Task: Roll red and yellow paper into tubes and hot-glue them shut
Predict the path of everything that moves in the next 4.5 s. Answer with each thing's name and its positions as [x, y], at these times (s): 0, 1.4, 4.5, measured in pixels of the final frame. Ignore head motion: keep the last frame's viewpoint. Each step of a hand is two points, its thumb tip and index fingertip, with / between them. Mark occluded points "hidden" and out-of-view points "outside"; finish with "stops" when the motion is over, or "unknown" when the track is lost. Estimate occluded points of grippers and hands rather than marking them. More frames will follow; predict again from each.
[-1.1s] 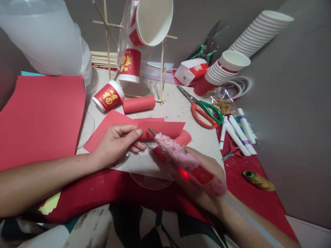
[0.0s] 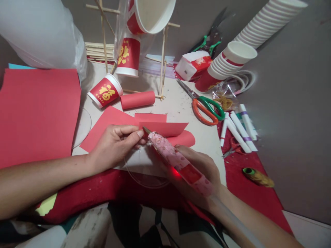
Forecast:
curled red paper piece: [162, 129] [163, 129] [154, 121]
left hand: [146, 133]/[146, 145] [148, 133]/[147, 144] [141, 124]/[142, 131]

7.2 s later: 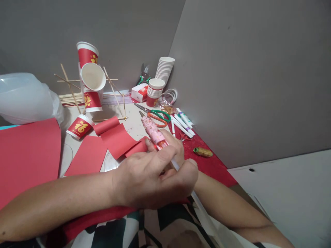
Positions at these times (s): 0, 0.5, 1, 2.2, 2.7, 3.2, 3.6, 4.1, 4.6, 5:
pink hot glue gun: hidden hidden [157, 136] hidden hidden [158, 137] [157, 137] [160, 133] [163, 131] [162, 130]
long translucent glue stick: [195, 198] [195, 196] [179, 169] [196, 193] [194, 189] [209, 205] [207, 206] [202, 217] [194, 216] [201, 211]
left hand: [178, 170]/[188, 162] [182, 168]/[193, 154] [193, 197]/[194, 186] [172, 159]/[191, 147] [169, 154]/[186, 143] [188, 175]/[192, 169] [195, 196]/[197, 184] [189, 188]/[188, 189] [189, 187]/[186, 181] [186, 182]/[185, 184]

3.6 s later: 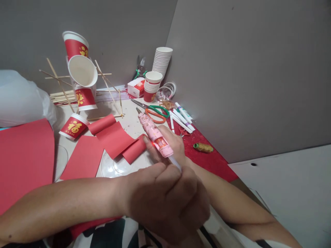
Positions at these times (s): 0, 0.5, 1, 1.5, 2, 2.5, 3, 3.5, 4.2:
pink hot glue gun: [155, 135] [157, 131] [160, 128] [160, 128] [162, 129] [164, 130] [155, 143] [148, 149] [141, 156]
long translucent glue stick: [209, 210] [204, 224] [196, 222] [204, 216] [208, 179] [212, 148] [192, 164] [183, 171] [174, 178]
left hand: [196, 200]/[198, 186] [190, 192]/[188, 193] [189, 191]/[186, 183] [187, 186]/[186, 186] [111, 157]/[122, 145] [111, 153]/[114, 154] [112, 148]/[110, 151] [115, 152]/[114, 146] [118, 152]/[120, 143]
right hand: [148, 138]/[153, 140] [149, 136]/[154, 138] [148, 134]/[157, 137] [147, 134]/[159, 136] unknown

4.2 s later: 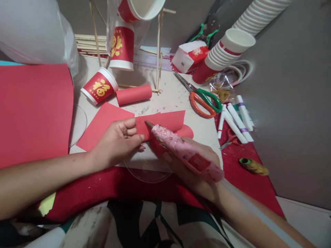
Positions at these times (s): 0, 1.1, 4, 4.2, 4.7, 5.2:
pink hot glue gun: [185, 152] [187, 153] [217, 142] [217, 142] [216, 138] hidden
curled red paper piece: [159, 123] [159, 123] [153, 117] [153, 117] [153, 117] [150, 102]
long translucent glue stick: [259, 215] [259, 216] [285, 207] [285, 206] [282, 202] hidden
left hand: [154, 137]/[157, 125] [155, 134]/[156, 125] [147, 127]/[149, 123] [147, 127]/[148, 123] [147, 128]/[145, 125] [136, 117]/[136, 103]
right hand: [163, 154]/[158, 146] [165, 152]/[161, 147] [185, 142]/[181, 140] [187, 140]/[182, 139] [189, 138]/[189, 145] unknown

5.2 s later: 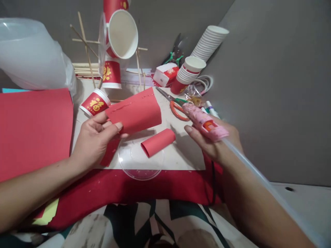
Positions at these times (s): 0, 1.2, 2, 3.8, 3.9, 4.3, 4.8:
curled red paper piece: [134, 113] [152, 138] [159, 138] [149, 139] [147, 138] [147, 135] [147, 133]
left hand: [125, 124]/[125, 114] [122, 161]/[151, 156] [142, 148]/[135, 167] [133, 141]/[135, 139] [132, 140]/[133, 138] [131, 140]/[126, 138] [135, 132]/[133, 137]

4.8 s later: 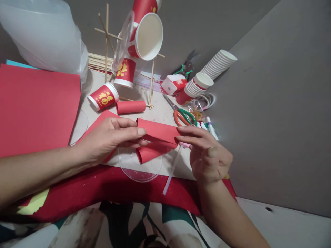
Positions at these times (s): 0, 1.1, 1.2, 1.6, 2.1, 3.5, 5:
curled red paper piece: [158, 134] [158, 134] [158, 134] [157, 137] [157, 137] [168, 130] [157, 139]
left hand: [148, 131]/[142, 135] [148, 135]/[144, 136] [151, 140]/[149, 138] [150, 139]/[150, 146] [149, 134]/[150, 142] [142, 119]/[140, 127] [153, 140]/[150, 147]
right hand: [207, 149]/[178, 139] [168, 140]/[168, 136] [168, 140]/[168, 136] [168, 141]/[169, 139] [171, 140]/[169, 141] [177, 135]/[176, 141] [163, 145]/[160, 139]

